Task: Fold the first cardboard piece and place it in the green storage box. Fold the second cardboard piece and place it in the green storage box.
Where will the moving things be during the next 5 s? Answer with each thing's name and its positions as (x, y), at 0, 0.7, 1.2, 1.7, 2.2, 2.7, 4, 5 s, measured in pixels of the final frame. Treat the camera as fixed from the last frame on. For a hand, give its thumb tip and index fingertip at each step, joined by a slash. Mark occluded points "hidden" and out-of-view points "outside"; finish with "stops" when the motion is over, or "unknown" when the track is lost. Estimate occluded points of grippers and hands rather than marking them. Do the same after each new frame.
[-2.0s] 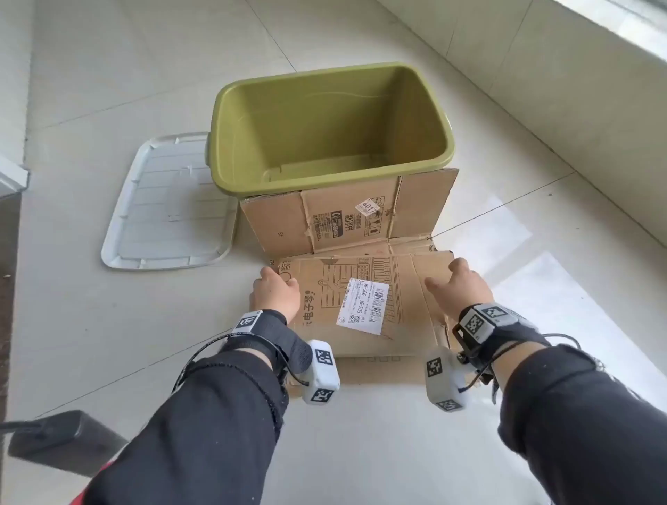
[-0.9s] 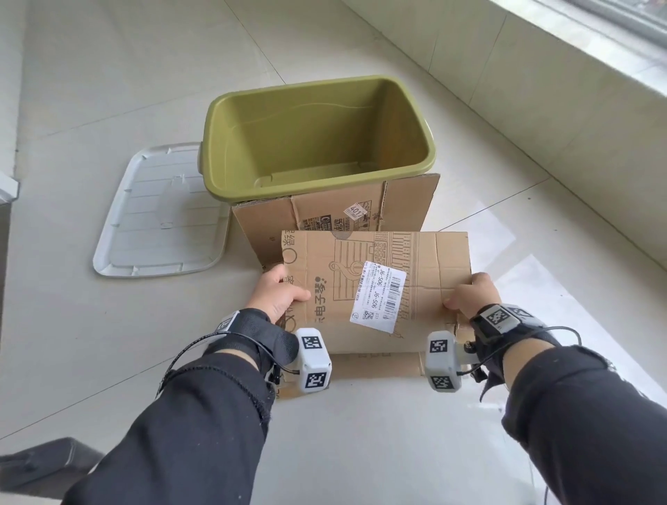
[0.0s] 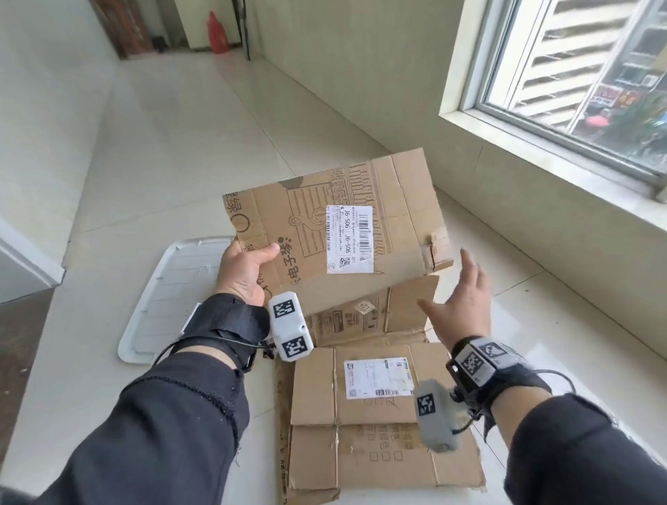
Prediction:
small flattened cardboard with keyboard drawing: (339, 231) (336, 223) (332, 248) (331, 254) (329, 283) (333, 299) (340, 302) (340, 302)
plain flattened cardboard with white shipping label: (377, 416) (377, 416) (377, 416) (377, 416) (377, 416) (377, 416) (377, 416) (387, 452)
left hand: (283, 247)/(270, 231) (239, 229)/(250, 232) (242, 280)/(254, 262) (238, 281)/(256, 263) (238, 283)/(255, 261) (238, 306)/(259, 282) (248, 389)/(235, 392) (306, 435)/(291, 423)
right hand: (420, 297)/(464, 248) (372, 242)/(357, 217) (358, 257)/(343, 240) (350, 260)/(344, 255) (347, 292)/(352, 292) (356, 303)/(359, 309) (478, 370)/(473, 363) (464, 430)/(472, 426)

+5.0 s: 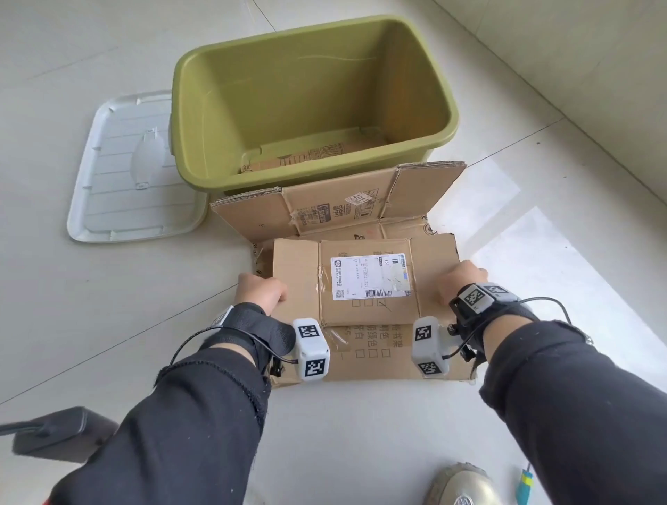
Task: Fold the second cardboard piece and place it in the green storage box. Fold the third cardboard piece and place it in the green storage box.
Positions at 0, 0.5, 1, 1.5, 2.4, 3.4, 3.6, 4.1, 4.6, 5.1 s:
plain flattened cardboard with white shipping label: (369, 308) (371, 304) (376, 276) (364, 210) (315, 129) (313, 129) (312, 136) (314, 147) stops
left hand: (284, 298)/(268, 289) (294, 297)/(287, 285) (287, 266)/(283, 256) (247, 203)/(245, 182) (191, 89)/(179, 53) (221, 149)/(224, 132) (224, 149)/(213, 108) (208, 143)/(206, 116) (176, 174)/(178, 159) (206, 228)/(208, 234)
right hand: (449, 285)/(457, 281) (462, 281)/(476, 272) (485, 246)/(500, 236) (498, 173)/(517, 159) (418, 99)/(453, 60) (406, 98)/(406, 92) (402, 111)/(397, 96) (417, 114)/(404, 103) (469, 161)/(451, 145) (453, 194)/(461, 187)

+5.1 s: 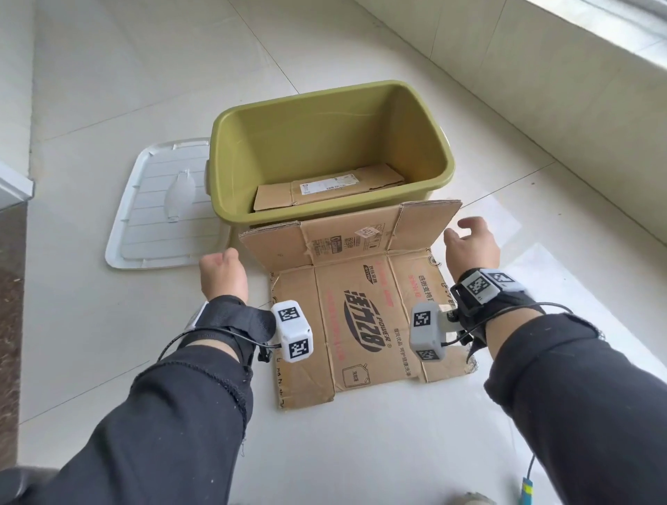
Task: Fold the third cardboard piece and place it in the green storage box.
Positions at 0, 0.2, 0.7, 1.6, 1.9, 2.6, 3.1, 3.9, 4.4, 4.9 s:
large flattened cardboard with Power 28 logo: (361, 297) (360, 298) (361, 303) (364, 323) (362, 327) (369, 325) (412, 296) (369, 154) (332, 130) (338, 160)
left hand: (233, 257)/(235, 262) (231, 234)/(236, 250) (245, 232)/(251, 245) (281, 327)/(274, 327) (288, 328)/(275, 331) (292, 325)/(278, 324) (315, 304)/(321, 285) (254, 163)/(254, 146) (198, 124)/(198, 106) (240, 128)/(239, 121)
right hand: (452, 229)/(459, 223) (450, 209)/(467, 197) (441, 208)/(439, 220) (438, 302)/(465, 284) (437, 305)/(464, 296) (451, 321)/(459, 324) (512, 315)/(513, 311) (478, 160)/(477, 147) (422, 98)/(443, 89) (406, 115)/(420, 121)

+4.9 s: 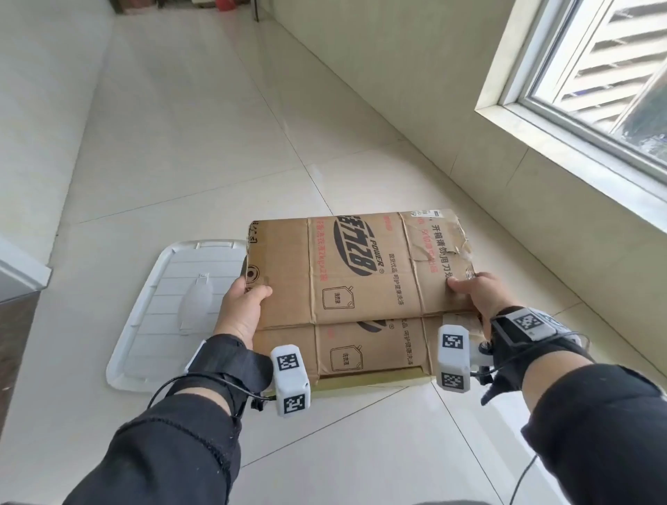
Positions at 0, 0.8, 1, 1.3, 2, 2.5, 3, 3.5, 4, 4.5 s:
large flattened cardboard with Power 28 logo: (363, 294) (358, 310) (361, 317) (357, 316) (363, 327) (363, 330) (356, 332) stops
left hand: (273, 288)/(273, 280) (268, 295)/(263, 300) (274, 305)/(270, 311) (275, 299)/(271, 304) (275, 318)/(266, 293) (280, 321)/(280, 306) (281, 319)/(281, 317) (296, 338)/(286, 330) (282, 318)/(282, 315) (269, 302)/(275, 300)
right hand: (441, 282)/(453, 282) (441, 298)/(443, 283) (443, 297)/(445, 283) (439, 291)/(442, 274) (443, 301)/(442, 291) (417, 308)/(416, 303) (424, 283)/(415, 300) (414, 304)/(415, 319) (414, 296)/(414, 315) (417, 288)/(413, 296)

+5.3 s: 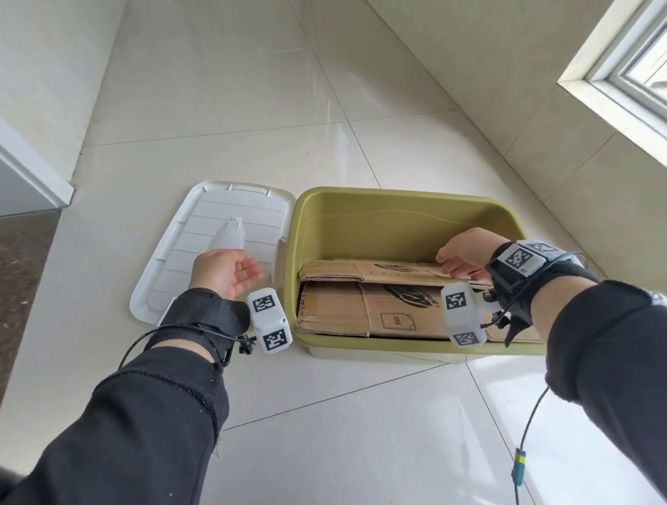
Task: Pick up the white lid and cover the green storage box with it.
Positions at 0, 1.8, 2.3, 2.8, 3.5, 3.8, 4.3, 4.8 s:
white plastic lid: (217, 246) (217, 246) (212, 248) (208, 214) (236, 153) (284, 99) (300, 40) (359, 61)
left hand: (246, 257)/(249, 256) (234, 333)/(237, 344) (228, 323)/(232, 317) (198, 276)/(202, 266) (196, 219)/(196, 210) (209, 185)/(207, 179) (251, 155)/(247, 151) (287, 128)/(285, 120)
right hand: (447, 255)/(444, 263) (435, 271)/(439, 268) (437, 287)/(429, 280) (435, 294)/(429, 285) (435, 288)/(431, 285) (439, 290)/(434, 282) (439, 296)/(436, 290) (447, 278)/(448, 285)

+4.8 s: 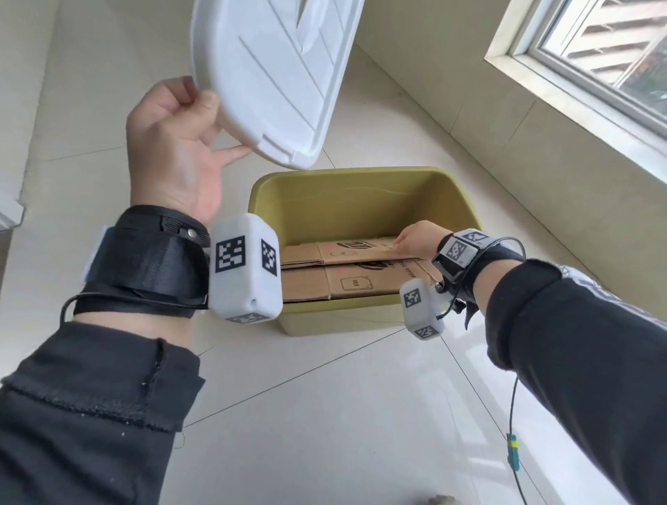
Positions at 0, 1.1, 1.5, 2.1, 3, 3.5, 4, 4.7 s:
large flattened cardboard with Power 28 logo: (349, 269) (284, 295) hidden hidden hidden hidden hidden hidden
white plastic lid: (287, 47) (380, 222) (380, 225) (375, 229) (367, 231) (370, 235) stops
left hand: (218, 106)/(212, 97) (251, 191)/(261, 198) (276, 215)/(277, 208) (267, 198)/(271, 193) (269, 188)/(268, 186) (275, 216)/(261, 213) (282, 208)/(245, 234) (273, 217)/(236, 226)
right hand: (396, 239)/(401, 247) (426, 271)/(421, 270) (427, 276)/(428, 272) (466, 271)/(451, 271) (486, 233)/(488, 223) (490, 262)/(491, 240) (482, 229)/(497, 233) (479, 236)/(490, 240)

